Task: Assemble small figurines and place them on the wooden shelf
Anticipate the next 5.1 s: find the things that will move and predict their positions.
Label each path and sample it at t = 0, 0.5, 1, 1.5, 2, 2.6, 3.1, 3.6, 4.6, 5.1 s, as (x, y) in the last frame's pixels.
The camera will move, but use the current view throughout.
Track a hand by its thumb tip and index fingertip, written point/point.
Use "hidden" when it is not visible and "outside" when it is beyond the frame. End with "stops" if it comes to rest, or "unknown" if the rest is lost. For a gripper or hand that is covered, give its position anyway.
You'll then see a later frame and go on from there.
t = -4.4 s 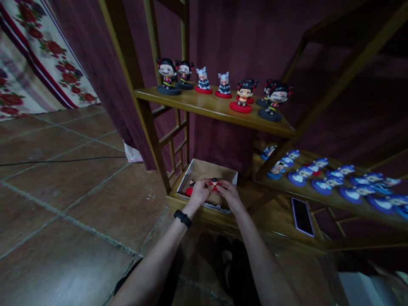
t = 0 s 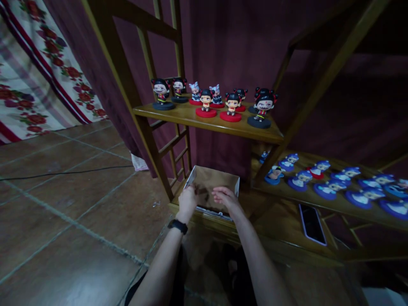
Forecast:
small black-haired figurine: (191, 186) (188, 184) (190, 188) (213, 189) (219, 188) stops
round red base: (192, 199) (192, 199) (192, 199) hidden hidden (210, 190) stops
left hand: (198, 193)/(197, 188) (187, 184)/(190, 182) (181, 182)/(184, 179) (196, 193)/(198, 192) (192, 196)/(195, 195) (209, 189)/(209, 187) (212, 187)/(210, 185) stops
right hand: (215, 192)/(214, 191) (210, 194)/(208, 193) (192, 191)/(192, 191) (210, 190)/(213, 188) (221, 187)/(221, 186) (219, 189)/(220, 185) (217, 190)/(217, 185) stops

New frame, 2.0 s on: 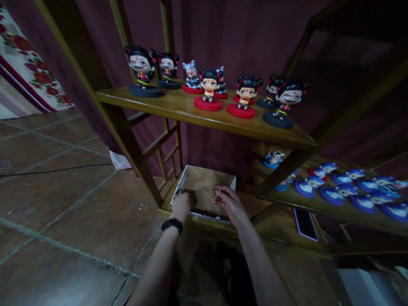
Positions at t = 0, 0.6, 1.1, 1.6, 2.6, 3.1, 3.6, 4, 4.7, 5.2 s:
left hand: (185, 200)/(188, 199) (204, 193)/(205, 190) (209, 192)/(207, 189) (208, 191)/(206, 189) (211, 193)/(208, 191) (210, 193)/(207, 192) (211, 194)/(210, 193) (211, 194)/(209, 192) (211, 195)/(208, 191) (214, 193)/(211, 190)
right hand: (219, 192)/(219, 190) (217, 193)/(217, 188) (215, 194)/(214, 188) stops

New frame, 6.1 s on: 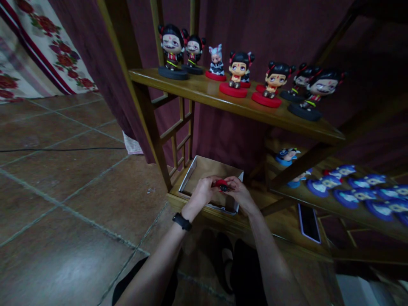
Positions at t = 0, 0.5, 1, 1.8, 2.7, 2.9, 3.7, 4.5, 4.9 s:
small black-haired figurine: (224, 187) (223, 189) (224, 184) hidden (224, 183) (224, 182) (216, 177) (224, 183) (236, 217)
round red base: (221, 183) (222, 184) (217, 180) hidden (219, 183) (219, 183) (219, 183) (222, 190) (239, 229)
left hand: (221, 190)/(225, 184) (219, 190)/(223, 184) (217, 184)/(220, 178) (219, 189)/(224, 182) (221, 184)/(219, 183) (220, 185)/(218, 182) (217, 184)/(218, 180) (218, 187)/(223, 192) (233, 227)/(235, 228)
right hand: (223, 192)/(225, 182) (223, 191)/(224, 183) (221, 189)/(221, 181) (222, 187)/(222, 183) (222, 185)/(223, 181) (221, 185)/(222, 180) (224, 183)/(223, 179) (228, 191)/(226, 191) (253, 238)/(242, 225)

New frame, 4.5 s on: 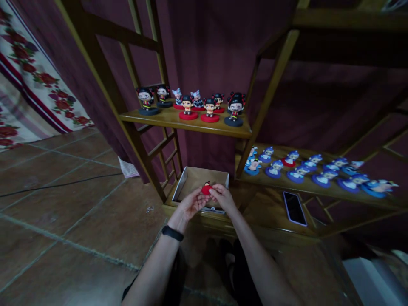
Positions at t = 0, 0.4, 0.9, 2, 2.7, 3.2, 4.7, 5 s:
small black-haired figurine: (207, 184) (211, 205) outside (267, 266) (256, 257) (246, 259) (221, 248) (218, 241)
round red base: (206, 190) (215, 214) outside (267, 286) (257, 273) (247, 272) (222, 260) (217, 252)
left hand: (202, 189)/(207, 192) (209, 214)/(212, 215) outside/(235, 301) (259, 274)/(257, 268) (248, 264)/(246, 255) (238, 260)/(237, 254) (216, 257)/(215, 244) (212, 248)/(212, 238)
right hand: (210, 190)/(210, 191) (224, 217)/(218, 212) outside/(242, 297) (284, 286)/(269, 263) (276, 275)/(265, 258) (270, 281)/(256, 259) (232, 258)/(231, 248) (228, 253)/(227, 243)

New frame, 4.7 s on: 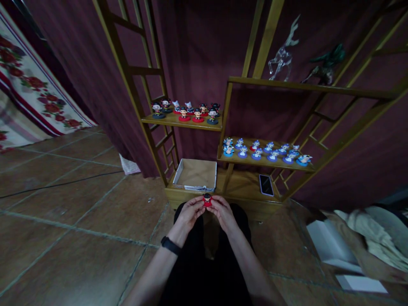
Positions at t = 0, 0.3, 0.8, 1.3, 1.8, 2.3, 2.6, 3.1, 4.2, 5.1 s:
small black-haired figurine: (207, 198) (205, 196) (213, 197) (210, 198) (209, 197) (212, 198) (214, 203) (220, 202) (224, 204) (219, 200)
round red base: (208, 204) (205, 202) (213, 203) (211, 205) (209, 203) (212, 204) (213, 207) (217, 206) (221, 208) (218, 205)
left hand: (204, 203)/(204, 198) (202, 200)/(202, 196) (209, 202)/(209, 197) (209, 204)/(209, 199) (207, 205)/(207, 198) (210, 205)/(209, 200) (211, 209)/(210, 202) (208, 200)/(209, 198) (200, 189)/(201, 191) (216, 202)/(216, 199)
right hand: (213, 201)/(213, 199) (211, 199)/(211, 197) (219, 199)/(218, 198) (218, 201)/(216, 198) (215, 202)/(213, 199) (217, 203)/(216, 202) (217, 206)/(217, 204) (222, 205)/(221, 202) (227, 207)/(226, 204) (223, 202)/(222, 200)

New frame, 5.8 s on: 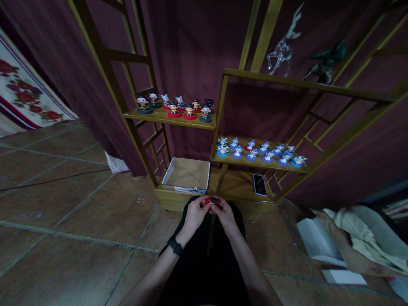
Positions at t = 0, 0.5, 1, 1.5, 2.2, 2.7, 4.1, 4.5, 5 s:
small black-haired figurine: (214, 201) (214, 204) (215, 207) (207, 209) (204, 206) (206, 204) (209, 203) (214, 208) (212, 206)
round red base: (210, 204) (209, 203) (215, 203) (204, 212) (207, 210) (208, 209) (212, 206) stops
left hand: (212, 205)/(211, 198) (209, 207)/(212, 199) (209, 211)/(214, 200) (207, 213)/(207, 206) (203, 213)/(201, 210) (205, 211)/(203, 206) (207, 209)/(205, 203) (208, 207)/(206, 205) (210, 209)/(207, 206)
right hand: (213, 206)/(213, 199) (213, 207)/(214, 199) (215, 209)/(216, 199) (209, 214)/(210, 207) (212, 208)/(211, 204) (213, 209)/(212, 203) (216, 208)/(215, 202) stops

